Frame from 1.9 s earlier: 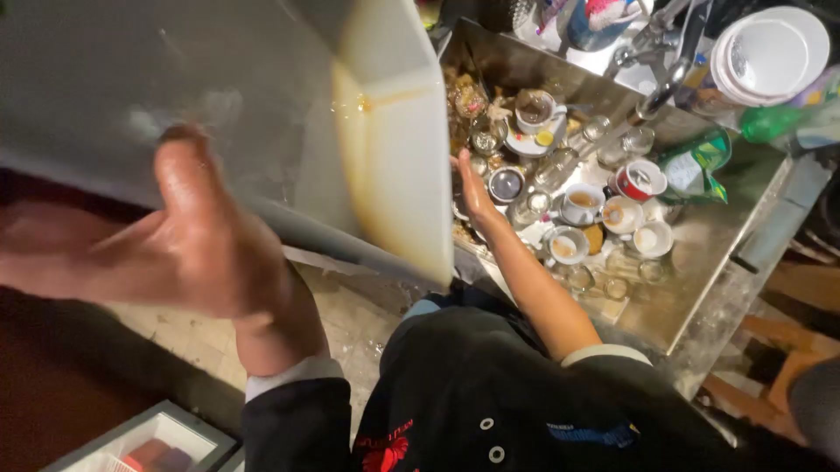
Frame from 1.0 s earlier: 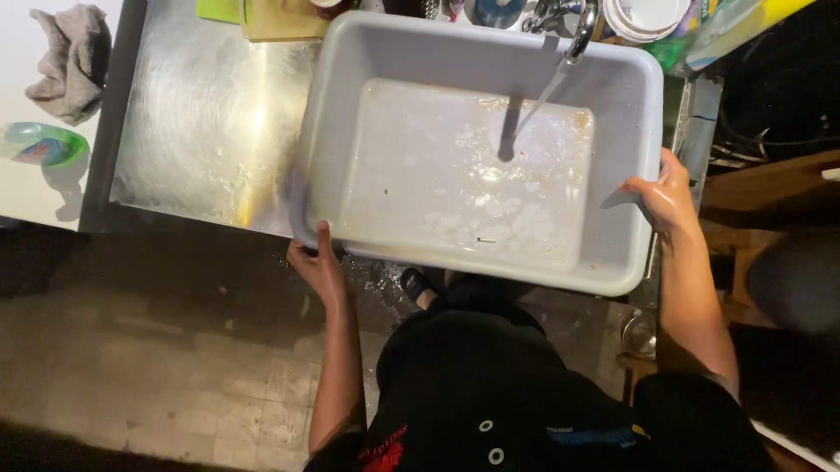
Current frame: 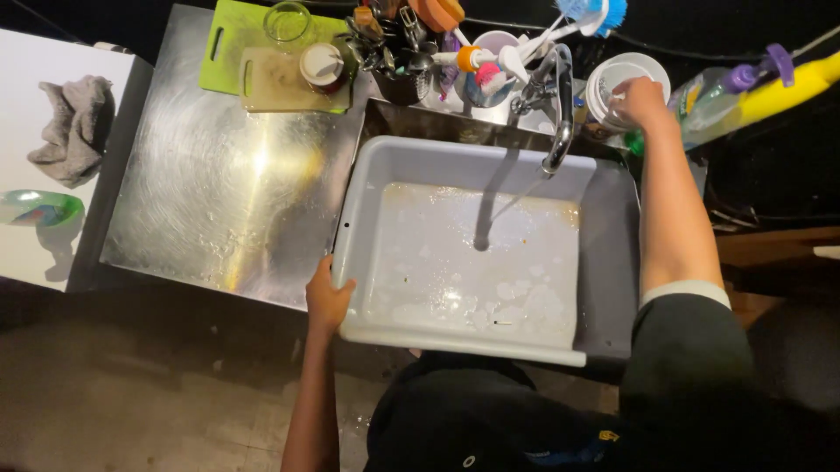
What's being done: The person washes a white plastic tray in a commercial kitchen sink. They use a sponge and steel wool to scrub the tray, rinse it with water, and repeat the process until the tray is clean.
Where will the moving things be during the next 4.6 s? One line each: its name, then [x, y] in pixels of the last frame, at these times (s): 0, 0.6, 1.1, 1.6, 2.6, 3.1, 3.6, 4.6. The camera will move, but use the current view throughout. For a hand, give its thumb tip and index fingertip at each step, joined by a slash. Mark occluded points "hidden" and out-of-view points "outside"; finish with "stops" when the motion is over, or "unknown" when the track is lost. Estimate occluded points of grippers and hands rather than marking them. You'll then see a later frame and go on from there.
white-grey plastic tray: [486, 254] [484, 249] [484, 251] [461, 260] [350, 238] [345, 237] [379, 227] [429, 223]
yellow-brown sponge: [545, 264] [545, 264] [545, 264] [545, 264] [545, 264] [545, 264] [546, 259] [517, 188]
left hand: [351, 283]/[338, 259] [355, 273]/[343, 253] [354, 276]/[340, 258] [330, 298]/[312, 282] [227, 329]/[200, 346] [238, 330]/[218, 334] [275, 311]/[258, 277] [327, 277]/[298, 242]
right hand: [611, 101]/[610, 95] [610, 110]/[618, 110] [619, 139]/[632, 159] [628, 128]/[633, 132] [535, 177]/[534, 155] [570, 256]/[568, 258] [550, 265]/[552, 266] [502, 181]/[507, 190]

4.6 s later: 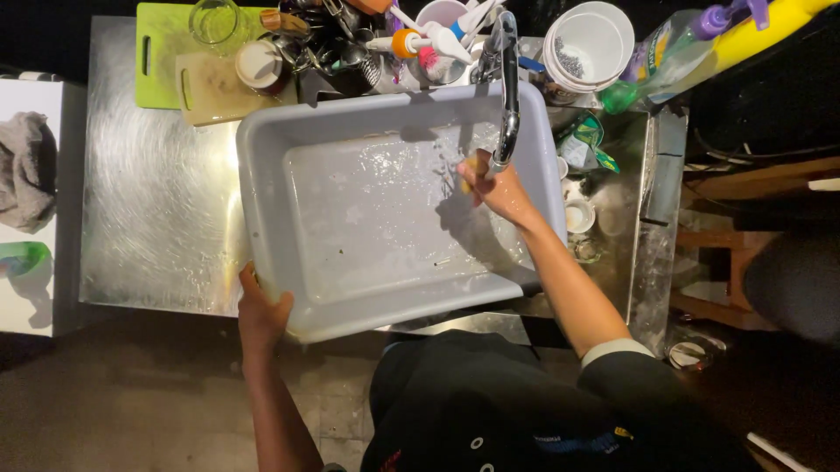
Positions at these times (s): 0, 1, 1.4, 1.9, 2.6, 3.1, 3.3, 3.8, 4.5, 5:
white-grey plastic tray: [398, 212] [395, 199] [395, 199] [395, 199] [395, 199] [395, 199] [395, 199] [392, 189] [394, 193] [387, 188]
yellow-brown sponge: [474, 170] [734, 55] [734, 58] [716, 74] [701, 110] [532, 81] [518, 58] [396, 133] [462, 132] [456, 131]
left hand: [289, 294]/[254, 262] outside outside outside [534, 133]/[542, 140] [346, 202]/[340, 183] [274, 245]/[220, 227] [279, 259]/[241, 217] [279, 260]/[251, 220] [271, 262]/[246, 223]
right hand: [458, 166]/[465, 174] [770, 44]/[752, 29] [773, 49]/[748, 32] [747, 61]/[733, 41] [738, 90]/[699, 89] [540, 56]/[524, 60] [533, 38]/[513, 52] [390, 137]/[403, 136] [456, 124]/[459, 130] [451, 139]/[455, 134]

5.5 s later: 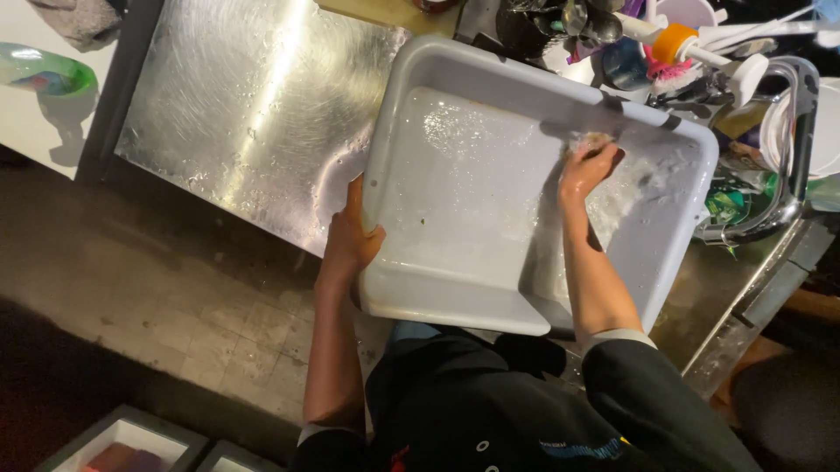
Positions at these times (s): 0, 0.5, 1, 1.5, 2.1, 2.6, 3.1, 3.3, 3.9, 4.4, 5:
yellow-brown sponge: [591, 144] [471, 107] [473, 99] [448, 96] [574, 203] [498, 205] [453, 223] [538, 180] [484, 218] [462, 184] [402, 185]
left hand: [383, 228]/[368, 170] [383, 227]/[365, 172] [380, 225]/[363, 173] [376, 227]/[358, 173] [379, 226]/[364, 179] [379, 225]/[365, 175] [380, 226]/[361, 157] [379, 231]/[361, 151] [381, 229]/[362, 151] [378, 230]/[361, 153] [390, 214]/[357, 155]
right hand: [601, 141]/[597, 149] [468, 132]/[466, 121] [466, 123]/[464, 108] [446, 103]/[445, 103] [575, 196]/[582, 192] [502, 213]/[502, 202] [461, 240]/[449, 227] [526, 197]/[529, 186] [484, 231]/[477, 220] [459, 194]/[456, 186] [395, 207]/[392, 188]

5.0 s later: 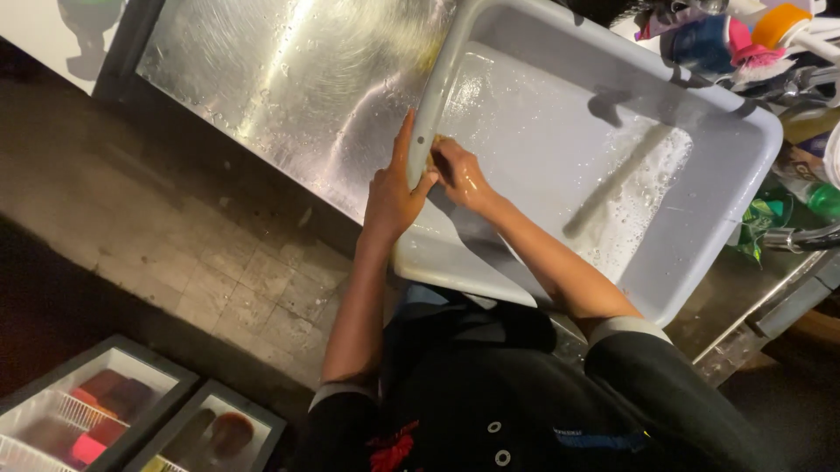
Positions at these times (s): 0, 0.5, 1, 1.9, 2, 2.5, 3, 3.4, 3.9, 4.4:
white-grey plastic tray: [577, 164] [578, 166] [571, 182] [571, 169] [576, 165] [573, 180] [573, 185] [572, 184] [564, 176] [571, 170]
yellow-brown sponge: [440, 148] [488, 244] [423, 185] [636, 126] [673, 138] [630, 234] [510, 249] [616, 184] [574, 176] [526, 149]
left hand: [435, 175]/[412, 106] [441, 169]/[413, 129] [410, 153]/[416, 155] [414, 181]/[398, 163] [413, 182]/[396, 164] [415, 174]/[398, 157] [420, 181]/[403, 162] [417, 181]/[402, 158] [407, 183]/[391, 163] [407, 180]/[392, 162]
right hand: [429, 170]/[429, 150] [492, 253]/[478, 250] [423, 191]/[423, 182] [632, 134]/[637, 138] [656, 141]/[663, 138] [618, 249]/[620, 248] [511, 254]/[508, 243] [608, 174]/[603, 181] [562, 186]/[563, 184] [522, 154]/[526, 131]

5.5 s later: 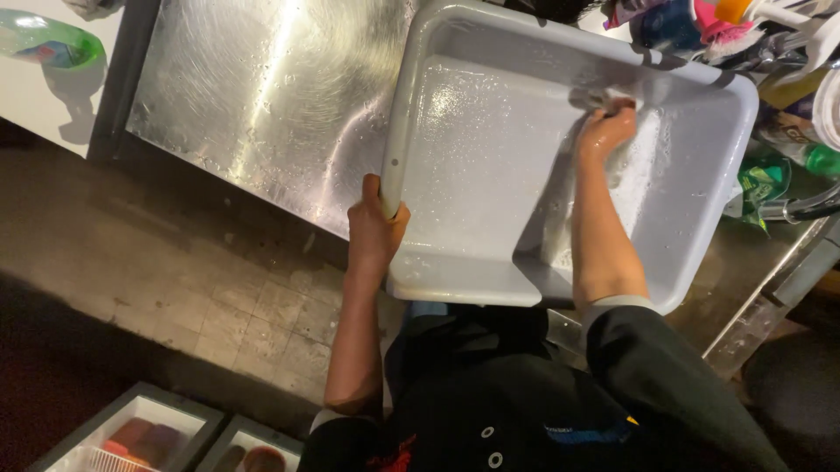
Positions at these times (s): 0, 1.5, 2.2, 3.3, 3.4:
white-grey plastic tray: [562, 163] [553, 179] [556, 192] stops
yellow-brown sponge: [606, 106] [410, 175] [418, 281] [455, 255] [504, 266]
left hand: [400, 205]/[383, 190] [387, 188]/[382, 205] [383, 184]/[380, 207] [384, 173]/[379, 191] [384, 173]/[378, 192]
right hand: [609, 105]/[618, 105] [408, 200]/[412, 198] [422, 295]/[425, 286] [461, 269]/[459, 260] [506, 277]/[505, 270]

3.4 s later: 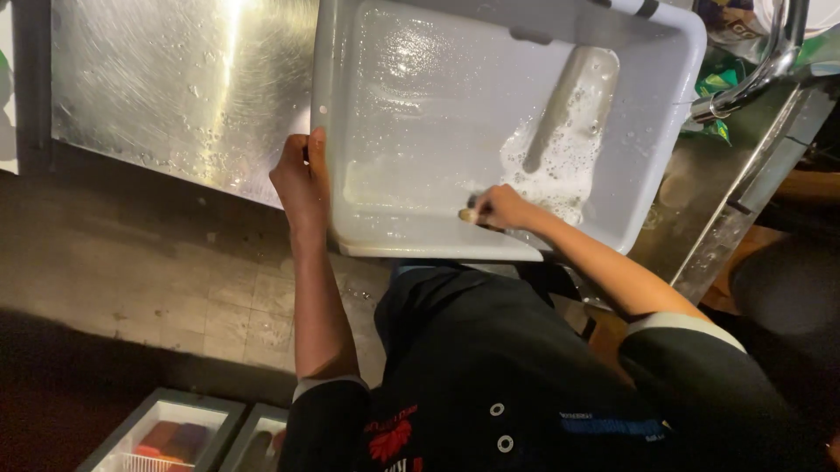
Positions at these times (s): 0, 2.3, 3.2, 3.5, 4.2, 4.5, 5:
white-grey plastic tray: [499, 123] [513, 175] [491, 139] [491, 129] stops
yellow-brown sponge: [471, 214] [594, 281] outside outside outside outside [542, 140]
left hand: [314, 130]/[315, 152] [293, 203]/[220, 155] [340, 188]/[317, 159] [341, 179]/[318, 151] [349, 180]/[328, 152] [348, 180]/[315, 157] [347, 183]/[324, 177]
right hand: [473, 224]/[472, 218] [627, 303]/[596, 293] outside outside outside outside [522, 157]/[536, 144]

